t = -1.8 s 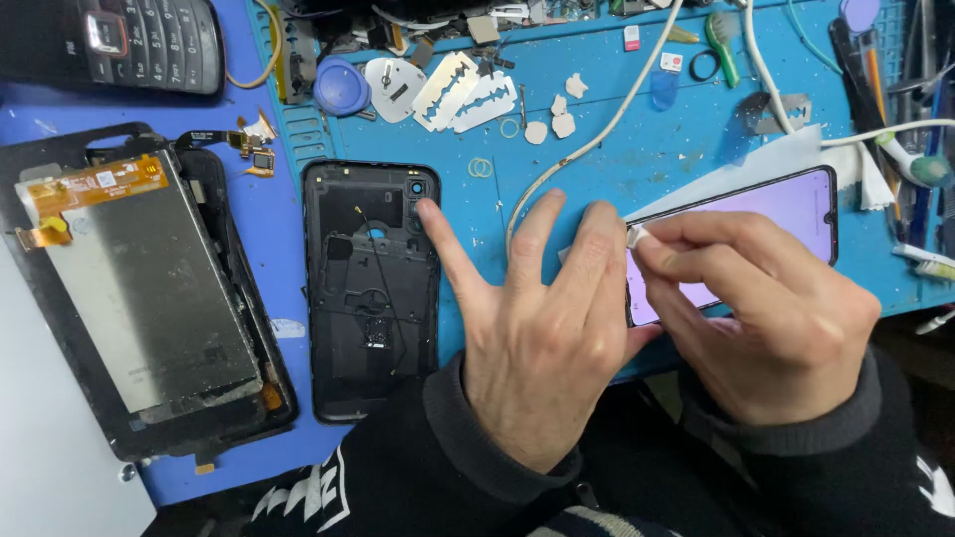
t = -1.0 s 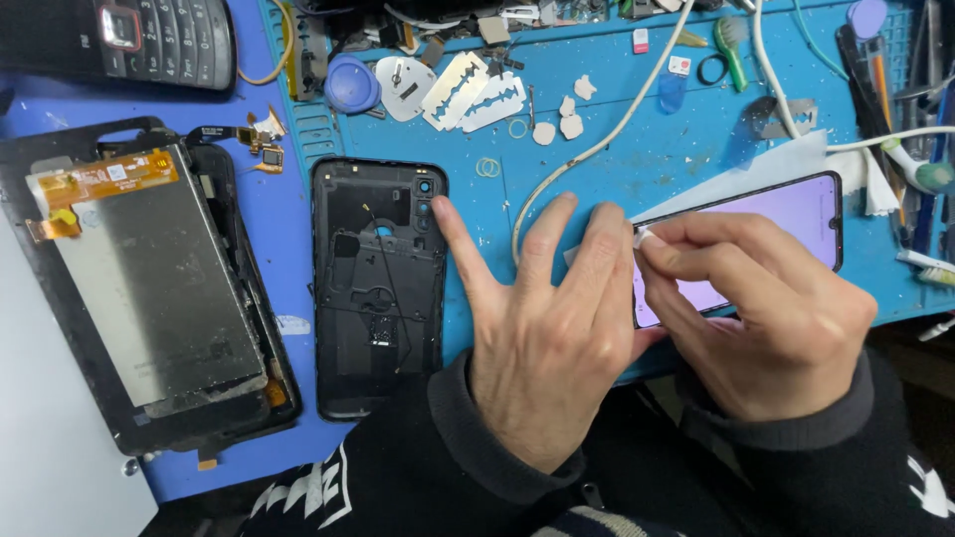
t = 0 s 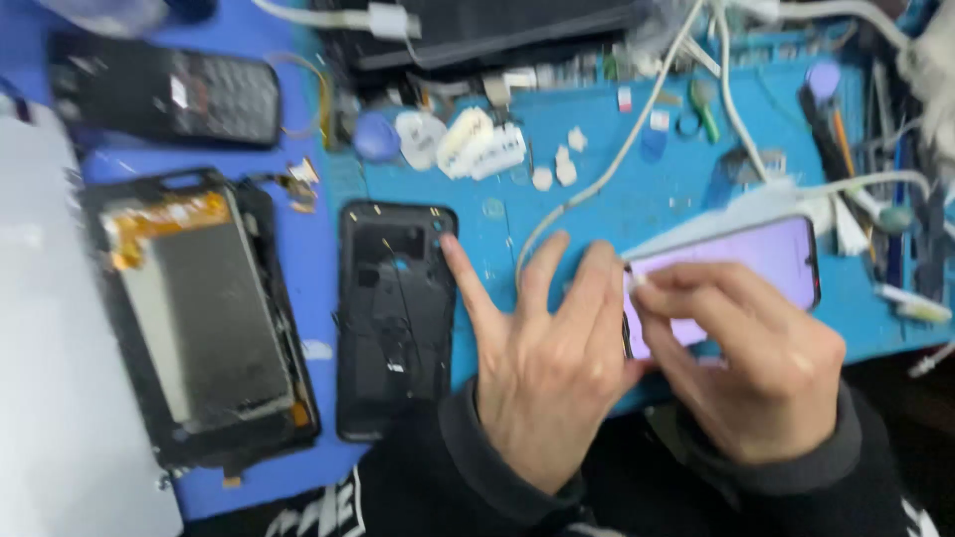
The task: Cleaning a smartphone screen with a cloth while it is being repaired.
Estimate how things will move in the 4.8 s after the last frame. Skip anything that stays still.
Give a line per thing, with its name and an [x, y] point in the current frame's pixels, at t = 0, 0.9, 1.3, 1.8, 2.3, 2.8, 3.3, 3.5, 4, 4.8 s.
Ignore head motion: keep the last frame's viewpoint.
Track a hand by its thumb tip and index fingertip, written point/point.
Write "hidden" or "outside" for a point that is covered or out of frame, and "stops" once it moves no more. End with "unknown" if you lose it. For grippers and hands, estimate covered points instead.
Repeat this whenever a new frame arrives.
small white cloth wad: [639, 279] [676, 315] [677, 319] [660, 324] [648, 323] [630, 301] [639, 322] [628, 297] [623, 296] [632, 320]
left hand: [637, 362]/[611, 263] [668, 400]/[635, 279] [666, 396]/[635, 279] [652, 387]/[614, 282] [641, 377]/[603, 276] [635, 360]/[605, 285] [642, 376]/[610, 281] [635, 368]/[607, 281] [637, 384]/[606, 278] [644, 386]/[611, 278]
right hand: [648, 313]/[655, 287] [688, 352]/[681, 320] [683, 348]/[694, 313] [678, 342]/[683, 325] [664, 341]/[670, 327] [652, 313]/[650, 301] [671, 339]/[657, 324] [654, 310]/[649, 305] [647, 308]/[638, 300] [666, 330]/[650, 325]

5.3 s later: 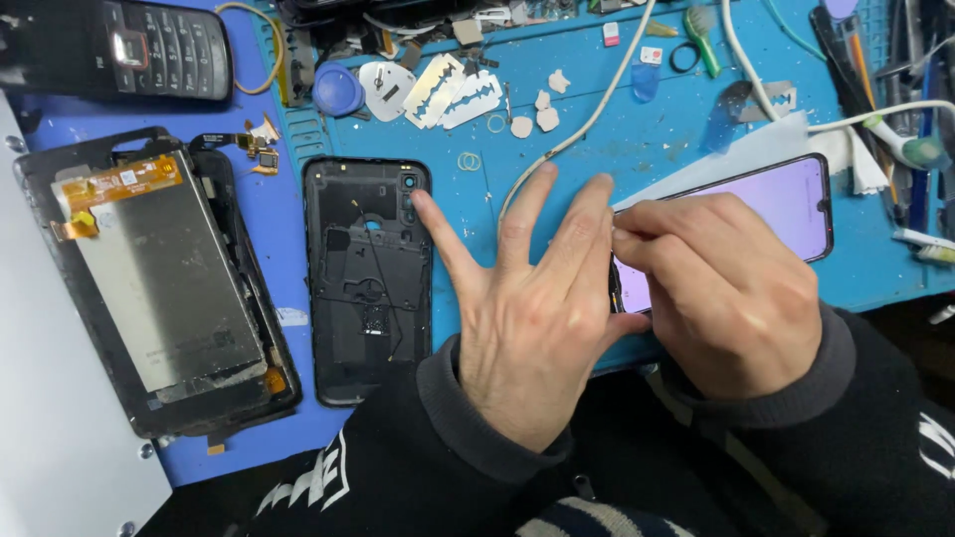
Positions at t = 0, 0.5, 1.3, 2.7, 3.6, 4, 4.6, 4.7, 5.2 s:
small white cloth wad: [616, 233] [623, 257] [624, 234] [626, 218] [622, 225] [644, 266] [633, 276] [623, 259] [620, 258]
left hand: [635, 325]/[601, 215] [628, 315]/[593, 233] [640, 327]/[602, 219] [635, 324]/[607, 214] [641, 332]/[604, 214] [644, 335]/[594, 215] [639, 325]/[593, 220] [635, 317]/[592, 219] [636, 331]/[593, 229]
right hand: [653, 250]/[622, 235] [667, 268]/[642, 260] [649, 256]/[643, 246] [656, 251]/[639, 232] [656, 250]/[640, 233] [677, 281]/[660, 256] [681, 286]/[653, 278] [658, 272]/[639, 267] [651, 272]/[637, 260]

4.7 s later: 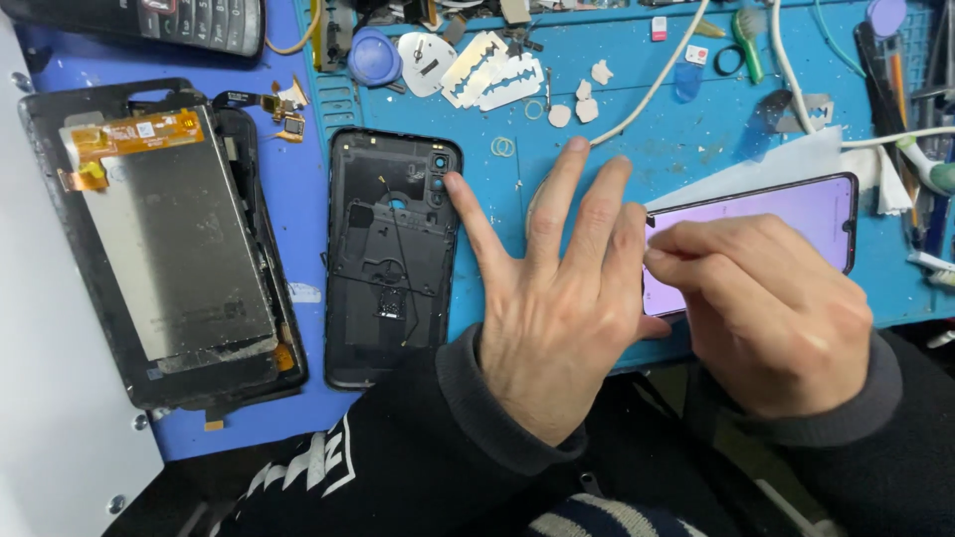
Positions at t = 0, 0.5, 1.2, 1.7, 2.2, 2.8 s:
left hand: [655, 311]/[620, 209] [655, 326]/[621, 220] [661, 333]/[618, 223] [664, 324]/[625, 208] [663, 326]/[624, 221] [657, 328]/[622, 218]

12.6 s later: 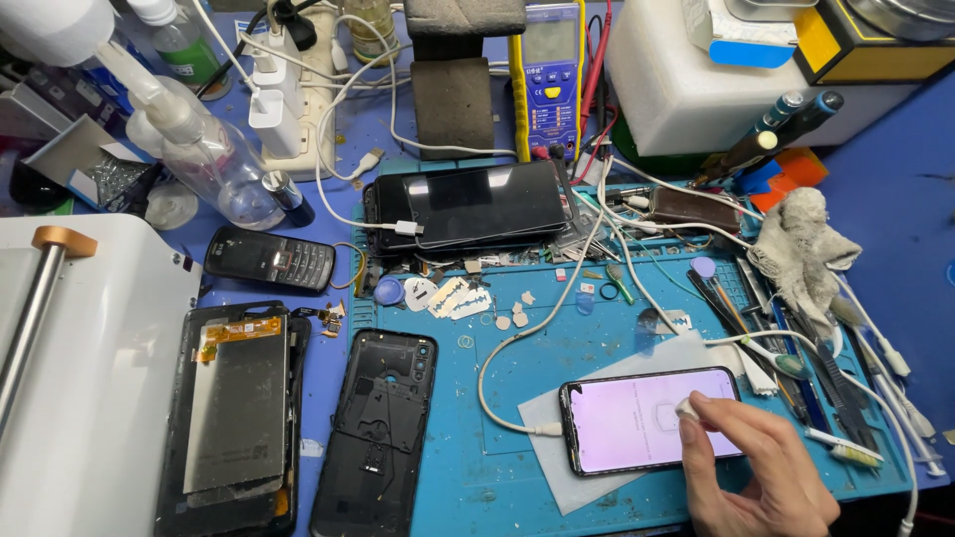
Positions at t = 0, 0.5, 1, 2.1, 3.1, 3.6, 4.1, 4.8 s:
small white cloth wad: [688, 407] [688, 409] [687, 409] [692, 409] [545, 415] [539, 401] [555, 432] [548, 414]
left hand: outside/[510, 536] [506, 526]/[514, 518] [509, 507]/[517, 499] outside outside/[690, 504] [678, 526]/[677, 465] outside/[678, 476] [681, 496]/[663, 447]
right hand: [687, 412]/[707, 395] [688, 415]/[706, 397] [688, 413]/[706, 400] [694, 419]/[709, 411] [564, 425]/[551, 408] [559, 409]/[538, 397] [578, 446]/[553, 425] [572, 435]/[549, 413]

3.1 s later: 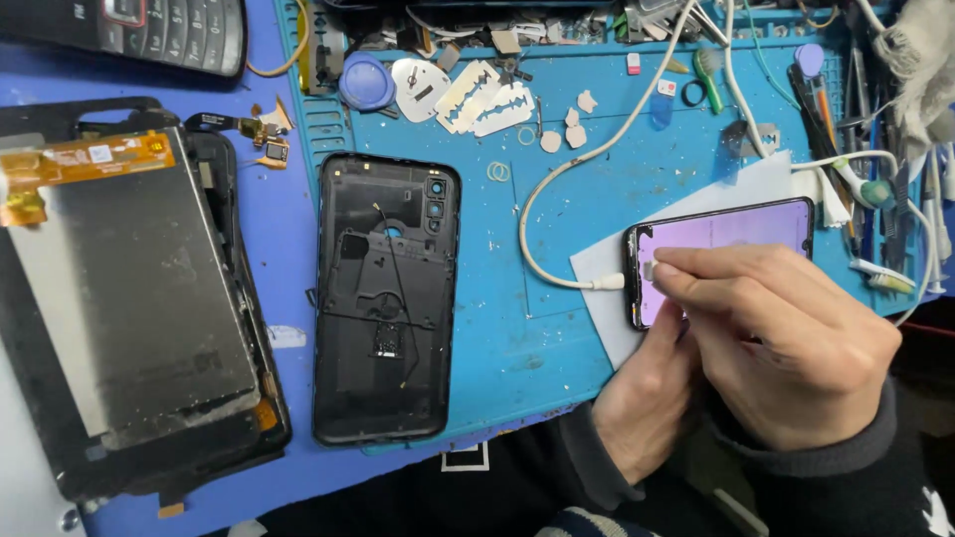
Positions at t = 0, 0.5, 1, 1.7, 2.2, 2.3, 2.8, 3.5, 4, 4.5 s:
small white cloth wad: [652, 270] [635, 244] [650, 287] [638, 260] [655, 285] [648, 278] [645, 262] [655, 256] [673, 285] [654, 260]
left hand: [695, 387]/[718, 323] [716, 352]/[742, 297] [715, 368]/[734, 306] [751, 337]/[757, 288] [749, 345]/[755, 298] [752, 349]/[757, 298] [753, 344]/[757, 293] [749, 357]/[758, 299] [744, 359]/[750, 301] [752, 370]/[755, 307]
right hand: [683, 287]/[679, 266] [668, 258]/[645, 242] [686, 309]/[660, 284] [675, 292]/[653, 264] [677, 302]/[672, 290] [672, 291]/[668, 282] [683, 290]/[668, 269] [696, 292]/[675, 265] [699, 306]/[687, 288] [682, 279]/[676, 272]

